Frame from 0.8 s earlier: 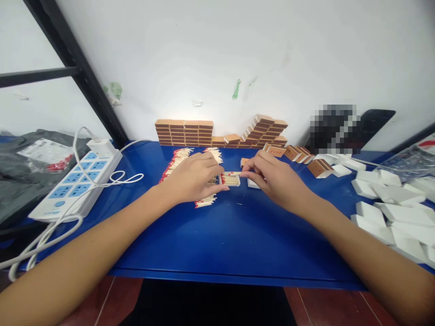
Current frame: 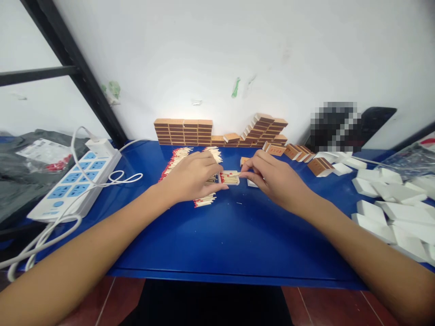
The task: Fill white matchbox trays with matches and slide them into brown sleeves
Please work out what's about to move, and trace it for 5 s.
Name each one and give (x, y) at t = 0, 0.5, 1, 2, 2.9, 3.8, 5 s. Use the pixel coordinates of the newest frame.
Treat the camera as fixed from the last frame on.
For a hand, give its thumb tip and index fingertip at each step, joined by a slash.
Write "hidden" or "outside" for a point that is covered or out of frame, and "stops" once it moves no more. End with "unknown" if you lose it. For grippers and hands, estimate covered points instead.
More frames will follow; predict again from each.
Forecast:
right hand: (241, 173)/(244, 174) (240, 175)/(241, 175) (241, 184)/(246, 180) (243, 177)/(247, 179) (241, 179)/(243, 182) (243, 177)/(242, 177) (206, 216)/(208, 214)

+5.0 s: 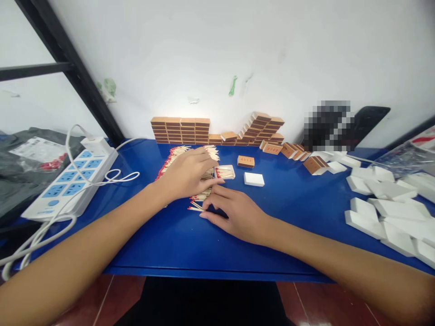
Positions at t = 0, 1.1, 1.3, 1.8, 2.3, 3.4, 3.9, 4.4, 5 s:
small bunch of matches: (196, 208) (194, 216) (195, 217) (196, 225) (199, 221) (230, 168) (230, 170) hidden hidden
right hand: (203, 214)/(205, 212) (203, 219)/(204, 217) (203, 219)/(201, 217) (202, 221)/(206, 222) (206, 216)/(209, 219) (241, 167)/(243, 169) (240, 169)/(241, 171) (238, 173)/(236, 174) (204, 215)/(207, 207)

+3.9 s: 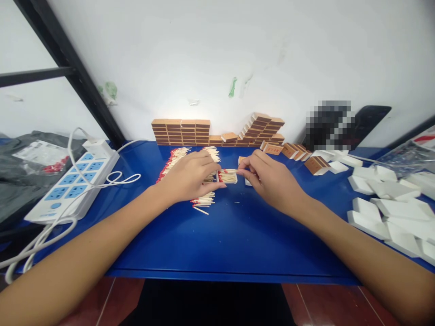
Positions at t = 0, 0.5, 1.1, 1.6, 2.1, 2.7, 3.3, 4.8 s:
small bunch of matches: hidden hidden hidden (201, 207) (201, 213) (202, 215) (227, 175) hidden
right hand: (240, 170)/(242, 172) (239, 174)/(237, 175) (205, 216)/(208, 208) (207, 212)/(208, 206) (209, 209)/(212, 209) (206, 213)/(211, 211) (234, 175)/(235, 176) (213, 206)/(216, 206)

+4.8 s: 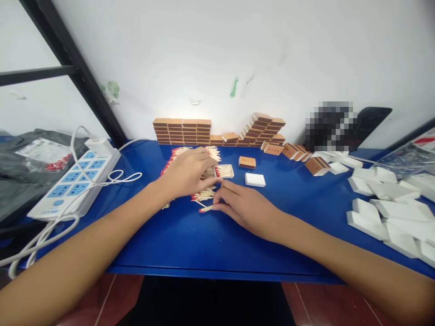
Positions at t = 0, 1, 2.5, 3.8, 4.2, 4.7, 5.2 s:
small bunch of matches: (207, 209) (219, 181) hidden hidden hidden hidden hidden
right hand: (214, 205)/(217, 205) (225, 184)/(228, 185) (211, 214)/(211, 216) (210, 215)/(198, 208) (210, 216)/(202, 212) (212, 215)/(210, 212) (207, 217)/(209, 216)

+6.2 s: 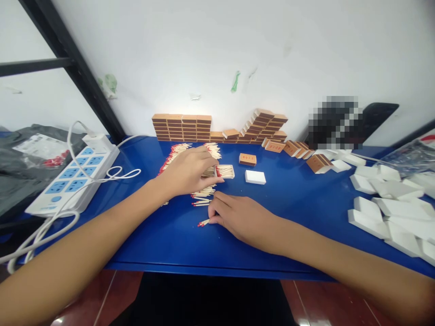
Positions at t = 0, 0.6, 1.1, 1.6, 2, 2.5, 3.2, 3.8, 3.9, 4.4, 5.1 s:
white matchbox tray: (225, 171) (230, 178) (231, 188) (231, 189) stops
small bunch of matches: (204, 223) (229, 174) hidden hidden hidden hidden hidden hidden hidden hidden hidden
left hand: (223, 181)/(216, 170) (229, 190)/(222, 176) (231, 200)/(224, 183) (229, 185)/(227, 183) (228, 185)/(225, 186) (228, 184)/(226, 184) (228, 192)/(227, 192) (228, 188)/(228, 194) (228, 188)/(230, 193) (230, 192)/(228, 194) (232, 197)/(231, 192)
right hand: (208, 220)/(213, 221) (237, 174)/(237, 177) (235, 183)/(236, 184) (238, 183)/(238, 183) (236, 183)/(236, 185) (237, 187)/(234, 188) (238, 191)/(236, 192) (240, 190)/(236, 193) (240, 190)/(236, 193) (238, 195)/(237, 196) (253, 172)/(255, 171)

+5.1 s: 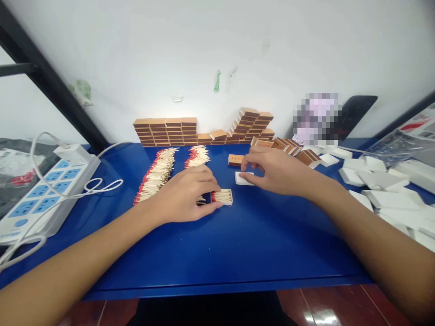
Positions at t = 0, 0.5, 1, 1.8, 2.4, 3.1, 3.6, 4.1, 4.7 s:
white matchbox tray: (222, 197) (221, 196) (217, 181) (215, 173) (213, 170) (213, 170) (212, 169) (209, 165) (206, 166)
brown matchbox sleeve: hidden hidden hidden hidden (254, 143) (231, 164) (230, 165) (224, 161) (222, 164)
left hand: (221, 203)/(220, 197) (221, 203)/(218, 191) (217, 191)/(210, 181) (214, 182)/(210, 170) (211, 178)/(207, 166) (213, 181)/(209, 167) (213, 180)/(210, 165) (210, 174)/(205, 163) (206, 173)/(201, 160)
right hand: (242, 174)/(245, 173) (239, 164)/(237, 156) (246, 165)/(242, 159) (268, 146)/(271, 142) (260, 140)/(259, 141) (236, 158)/(230, 159) (235, 157)/(230, 159) (237, 168)/(233, 158) (226, 191)/(231, 194)

